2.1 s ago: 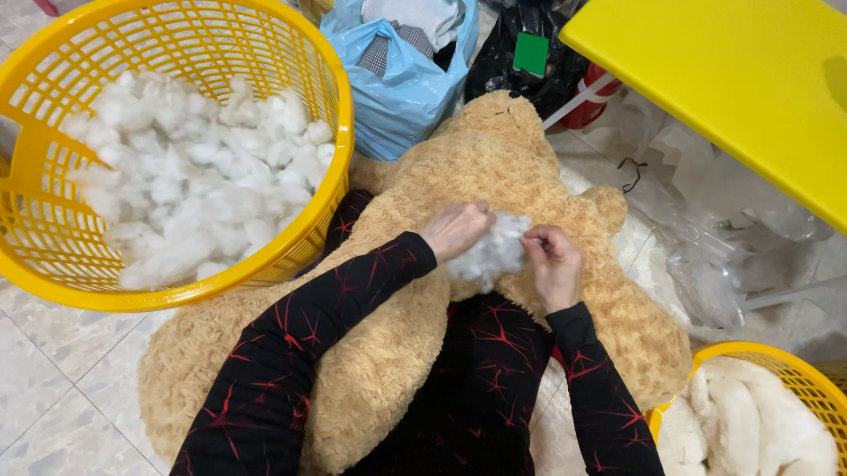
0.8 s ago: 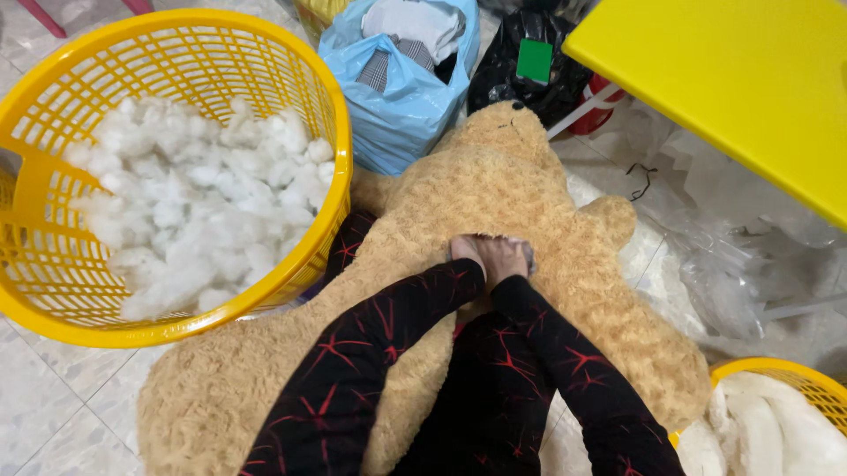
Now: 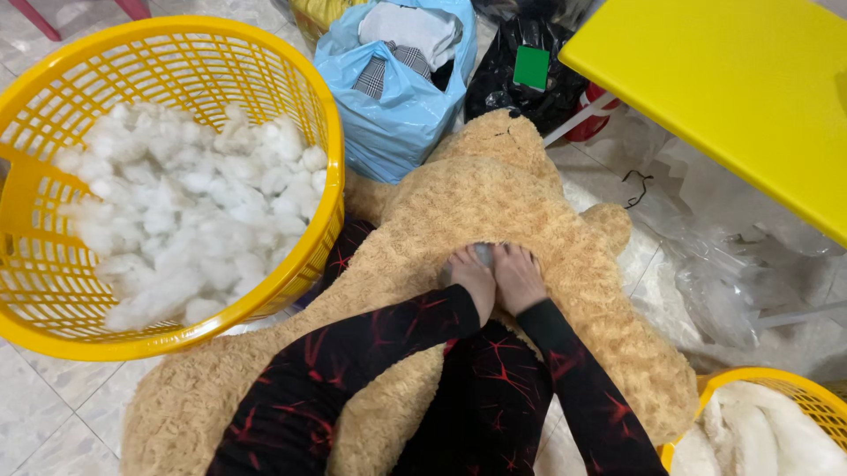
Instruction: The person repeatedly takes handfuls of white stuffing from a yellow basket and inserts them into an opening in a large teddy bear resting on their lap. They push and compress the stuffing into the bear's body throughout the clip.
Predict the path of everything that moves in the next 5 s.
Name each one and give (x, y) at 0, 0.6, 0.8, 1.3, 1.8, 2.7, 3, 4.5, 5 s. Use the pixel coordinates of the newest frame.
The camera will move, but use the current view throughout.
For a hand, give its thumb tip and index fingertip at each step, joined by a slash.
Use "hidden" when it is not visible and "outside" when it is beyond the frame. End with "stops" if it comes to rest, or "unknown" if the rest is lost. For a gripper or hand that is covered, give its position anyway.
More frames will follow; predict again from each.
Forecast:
large tan teddy bear: (443, 271) (453, 266) (464, 258) (470, 257) (456, 253) (446, 269) (446, 270) (440, 275) (440, 275)
handful of white stuffing: (483, 257) (486, 275) hidden hidden hidden hidden hidden hidden hidden
left hand: (488, 294)/(477, 278) (473, 195)/(444, 169) (445, 214)/(440, 209) (441, 223)/(451, 216) (436, 182)/(431, 189) (434, 314)/(432, 308) (416, 306)/(416, 302) (203, 303)/(199, 310) (131, 201)/(135, 198)
right hand: (499, 274)/(500, 253) (460, 265)/(468, 248) (449, 257)/(454, 245) (456, 253)/(460, 250) (474, 267)/(476, 268) (456, 324)/(444, 294) (476, 306)/(460, 295) (238, 249)/(221, 217) (224, 206)/(223, 202)

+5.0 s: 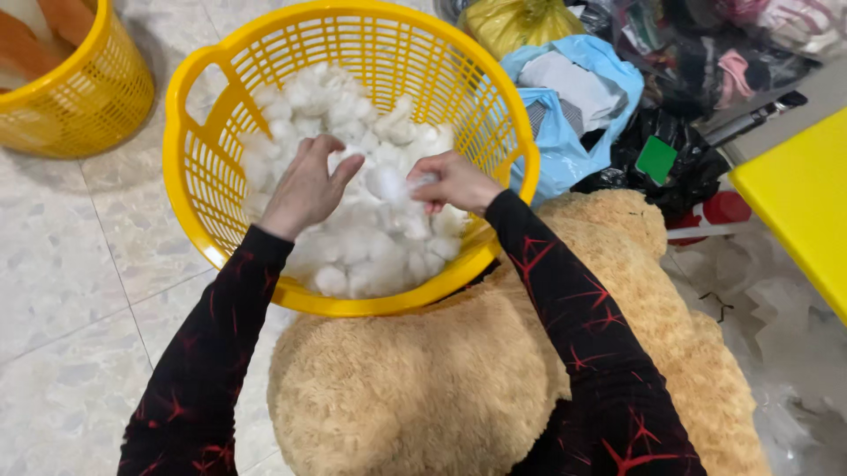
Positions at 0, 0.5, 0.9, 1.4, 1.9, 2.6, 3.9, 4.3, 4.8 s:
handful of white stuffing: (394, 184) (661, 285) (675, 313) (650, 344) (629, 340) (629, 335) (633, 339) (650, 326) (659, 322)
left hand: (363, 166)/(350, 159) (647, 212)/(676, 261) (645, 315)/(644, 305) (665, 358)/(679, 327) (614, 308)/(610, 304) (627, 341)/(642, 319) (639, 326)/(645, 317) (595, 286)/(601, 278) (661, 343)/(662, 320)
right hand: (416, 195)/(412, 189) (694, 314)/(686, 297) (685, 360)/(717, 317) (665, 349)/(665, 340) (675, 361)/(685, 341) (641, 345)/(640, 339) (654, 342)/(650, 341) (720, 355)/(712, 356) (669, 334)/(675, 342)

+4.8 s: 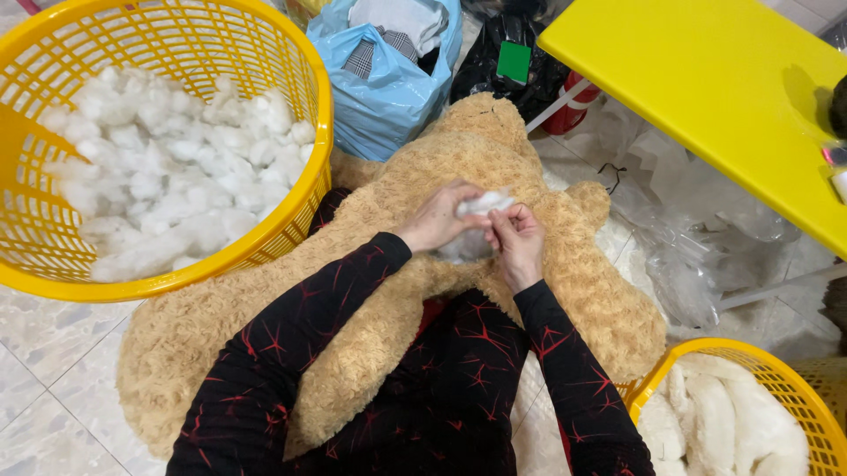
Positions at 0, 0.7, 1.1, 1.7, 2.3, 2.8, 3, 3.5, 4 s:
handful of white stuffing: (484, 205) (498, 215) (485, 215) (465, 247) stops
left hand: (483, 221)/(483, 201) (480, 218)/(478, 206) (445, 205)/(451, 197) (450, 262)/(455, 252) (447, 231)/(448, 232) (270, 134)/(275, 125) (232, 186)/(237, 173) (233, 231)/(240, 223) (239, 257)/(250, 239)
right hand: (495, 212)/(502, 217) (497, 222)/(495, 214) (512, 225)/(510, 216) (468, 274)/(473, 273) (446, 294)/(440, 277) (466, 258)/(474, 247) (464, 255)/(466, 239) (429, 244)/(426, 223) (425, 255)/(423, 232)

